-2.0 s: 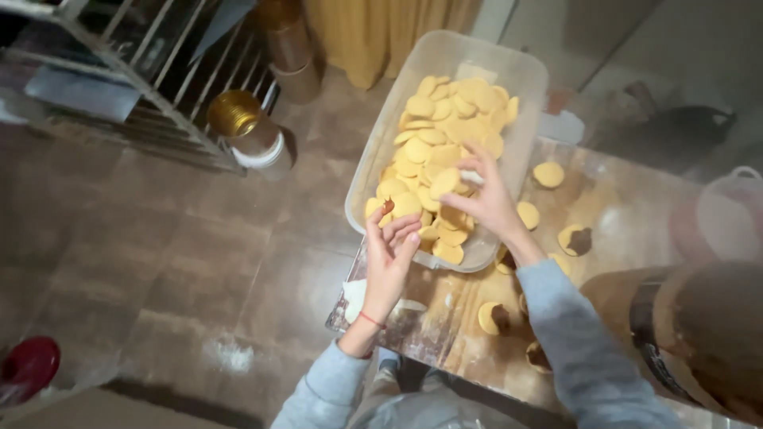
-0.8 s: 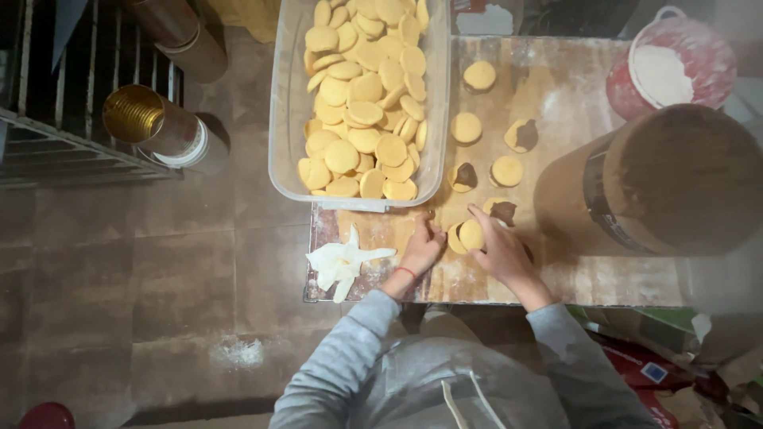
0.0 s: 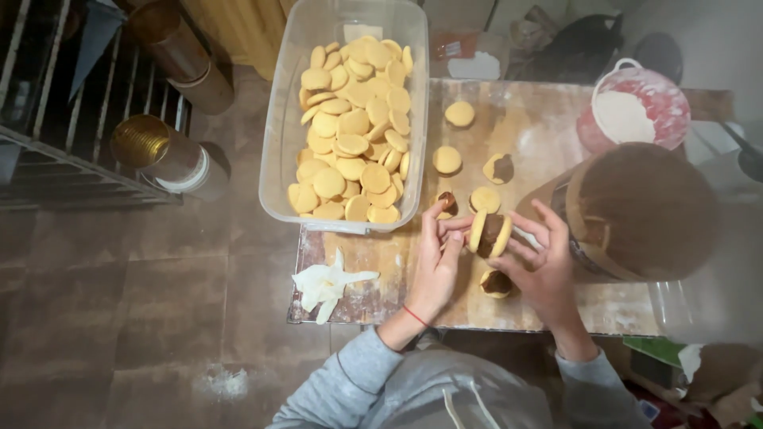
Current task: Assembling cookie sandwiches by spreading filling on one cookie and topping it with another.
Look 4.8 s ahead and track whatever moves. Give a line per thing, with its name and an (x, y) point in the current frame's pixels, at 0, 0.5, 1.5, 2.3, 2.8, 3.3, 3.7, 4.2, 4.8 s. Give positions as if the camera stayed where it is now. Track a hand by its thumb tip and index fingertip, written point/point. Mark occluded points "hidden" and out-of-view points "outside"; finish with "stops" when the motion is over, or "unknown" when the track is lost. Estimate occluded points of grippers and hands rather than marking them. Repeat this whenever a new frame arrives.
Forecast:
plain round yellow cookie: (502, 236) (509, 230) (515, 240) (505, 252) (490, 227) (489, 206) (498, 219) (502, 197) (502, 192)
round cookie with brown filling: (479, 231) (487, 224) (511, 217) (530, 240) (518, 230) (517, 201) (530, 226) (515, 221) (528, 199)
left hand: (458, 231)/(449, 202) (495, 242)/(459, 192) (505, 255)/(469, 172) (495, 260)/(481, 166) (471, 215)/(477, 181) (469, 199)/(488, 182) (485, 209)/(496, 173) (484, 186)/(494, 167) (483, 180)/(493, 155)
right hand: (496, 260)/(536, 204) (500, 260)/(545, 201) (518, 257)/(580, 182) (611, 243)/(518, 189) (599, 248)/(505, 189) (552, 286)/(509, 217) (606, 238)/(526, 176) (571, 263)/(527, 189) (612, 209)/(533, 147)

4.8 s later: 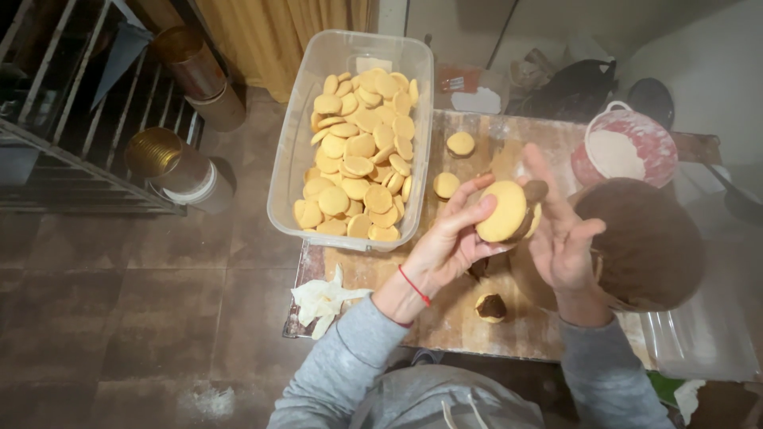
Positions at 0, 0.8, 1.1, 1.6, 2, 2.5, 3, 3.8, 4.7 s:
plain round yellow cookie: (501, 211) (501, 212) (487, 196) (500, 213) (457, 233) (452, 254) (439, 276) (426, 270) (426, 270)
round cookie with brown filling: (525, 219) (521, 224) (508, 195) (517, 215) (463, 240) (458, 261) (441, 279) (427, 274) (427, 274)
left hand: (483, 199)/(493, 178) (492, 208)/(488, 175) (475, 191)/(488, 178) (489, 206)/(491, 189) (463, 230)/(451, 209) (461, 250)/(443, 231) (445, 275)/(419, 248) (354, 301)/(346, 282) (479, 305)/(463, 275)
right hand: (601, 228)/(529, 171) (592, 227)/(528, 174) (569, 251)/(506, 204) (594, 252)/(529, 212) (611, 317)/(642, 277) (611, 345)/(643, 304) (511, 298)/(527, 262) (355, 200)/(337, 193) (507, 329)/(511, 286)

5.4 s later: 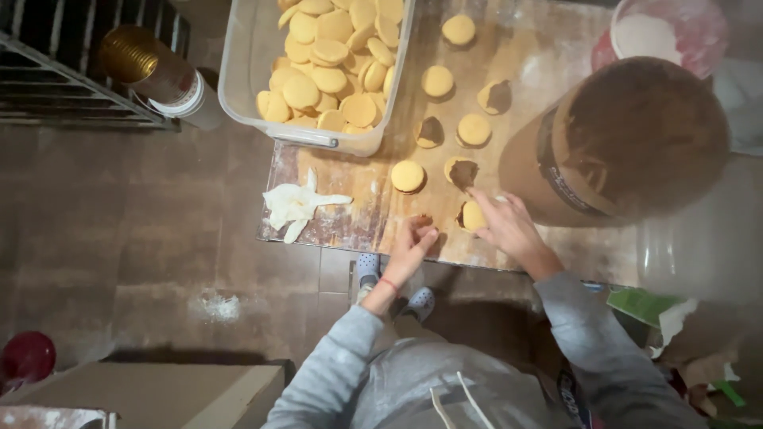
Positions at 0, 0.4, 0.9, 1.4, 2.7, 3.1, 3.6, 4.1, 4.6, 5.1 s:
plain round yellow cookie: (475, 214) (481, 215) (483, 199) (479, 187) (471, 224) (464, 203) (469, 183) (479, 192) (486, 189) (483, 180)
round cookie with brown filling: (466, 217) (465, 214) (467, 192) (468, 174) (495, 222) (488, 212) (487, 200) (506, 204) (514, 201) (511, 192)
left hand: (433, 233)/(427, 219) (443, 210)/(451, 202) (446, 205)/(440, 172) (481, 204)/(423, 140) (460, 223)/(466, 157) (447, 191)/(462, 168) (447, 176)/(469, 159) (458, 185)/(464, 151) (464, 184)/(473, 147) (461, 183)/(458, 142)
right hand: (475, 234)/(471, 190) (475, 236)/(507, 187) (471, 223)/(523, 168) (475, 216)/(548, 155) (566, 207)/(459, 183) (586, 209)/(481, 172) (531, 253)/(495, 185) (590, 212)/(503, 159) (591, 221)/(532, 129) (511, 260)/(527, 158)

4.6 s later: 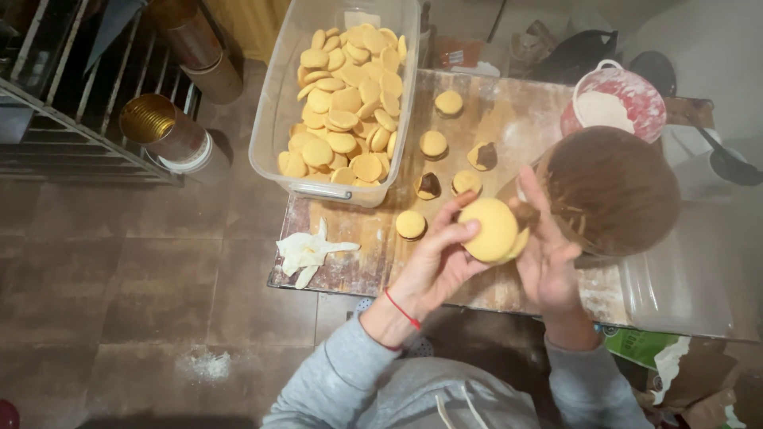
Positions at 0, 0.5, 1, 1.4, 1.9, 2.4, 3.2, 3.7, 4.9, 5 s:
plain round yellow cookie: (488, 230) (484, 223) (492, 230) (483, 221) (495, 231) (492, 222) (489, 231) (492, 226) (505, 244) (506, 236)
round cookie with brown filling: (510, 243) (507, 236) (515, 245) (505, 234) (519, 235) (510, 228) (508, 234) (513, 242) (533, 244) (533, 242)
left hand: (470, 224)/(475, 196) (467, 224)/(462, 192) (472, 228)/(481, 195) (460, 215)/(476, 198) (485, 233)/(482, 191) (479, 219)/(490, 191) (479, 219)/(491, 187) (476, 212)/(486, 192) (496, 236)/(510, 199) (493, 229)/(505, 198)
right hand: (576, 253)/(523, 182) (514, 280)/(521, 202) (603, 244)/(521, 194) (594, 249)/(508, 198) (606, 244)/(520, 200) (564, 271)/(520, 209) (588, 263)/(525, 206) (587, 274)/(520, 212) (604, 266)/(531, 211) (609, 271)/(536, 211)

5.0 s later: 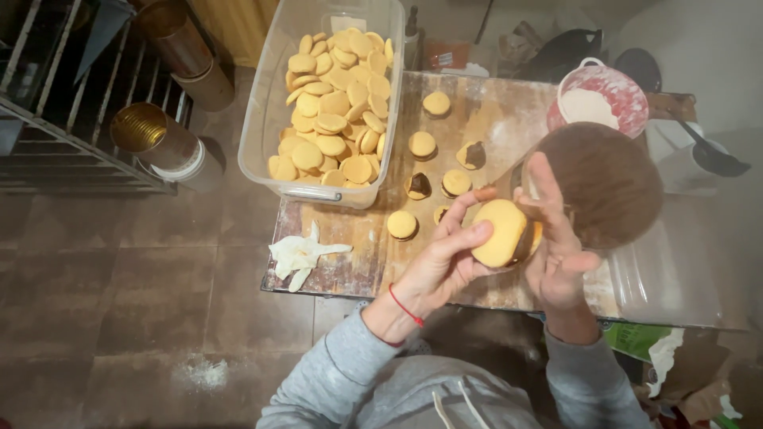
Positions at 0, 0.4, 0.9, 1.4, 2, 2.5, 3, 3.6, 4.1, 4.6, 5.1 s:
plain round yellow cookie: (497, 232) (482, 208) (423, 259) stops
round cookie with brown filling: (525, 237) (506, 205) (426, 263) (428, 263) (425, 256) stops
plain round yellow cookie: hidden hidden hidden hidden hidden hidden hidden (384, 170) (447, 233) (475, 231) (462, 220)
left hand: (482, 225)/(494, 194) (462, 201)/(478, 189) (434, 258)/(406, 224) (436, 265)/(421, 227) (417, 258)/(405, 228) (314, 239)/(297, 216) (268, 199)/(257, 178) (378, 172)/(361, 140) (433, 241)/(423, 204) (413, 234)/(412, 217) (448, 215)/(437, 205)
right hand: (596, 262)/(524, 205) (535, 293)/(495, 237) (579, 278)/(616, 237) (577, 288)/(612, 251) (506, 265)/(520, 231) (377, 128)/(375, 91) (366, 118)/(355, 77) (382, 189)/(400, 155) (442, 251)/(466, 219) (462, 241)/(487, 212) (452, 234)/(473, 200)

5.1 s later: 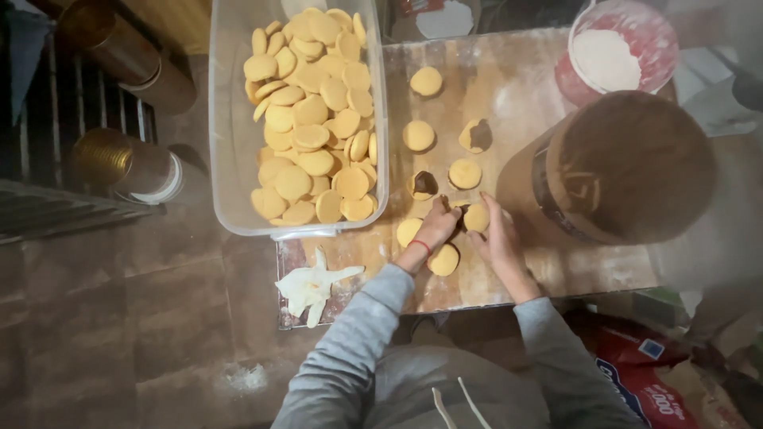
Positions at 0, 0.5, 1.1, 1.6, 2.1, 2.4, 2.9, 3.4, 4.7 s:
plain round yellow cookie: (477, 217) (481, 213) (495, 206) (483, 207) (495, 232) (494, 229) (462, 236) (452, 224) (454, 194)
round cookie with brown filling: (459, 214) (465, 206) (474, 202) (471, 194) (493, 211) (492, 209) (483, 225) (478, 231) (476, 196)
left hand: (458, 207)/(443, 195) (450, 193)/(459, 189) (460, 199)/(463, 185) (493, 229)/(436, 155) (487, 251)/(445, 153) (486, 246)/(446, 156) (460, 244)/(439, 155) (442, 217)/(450, 171) (436, 182)/(452, 162)
right hand: (469, 234)/(486, 193) (476, 227)/(503, 192) (490, 228)/(545, 169) (479, 232)/(535, 187) (502, 249)/(569, 163) (501, 246)/(572, 171) (553, 256)/(517, 168) (559, 242)/(461, 187) (524, 253)/(479, 186)

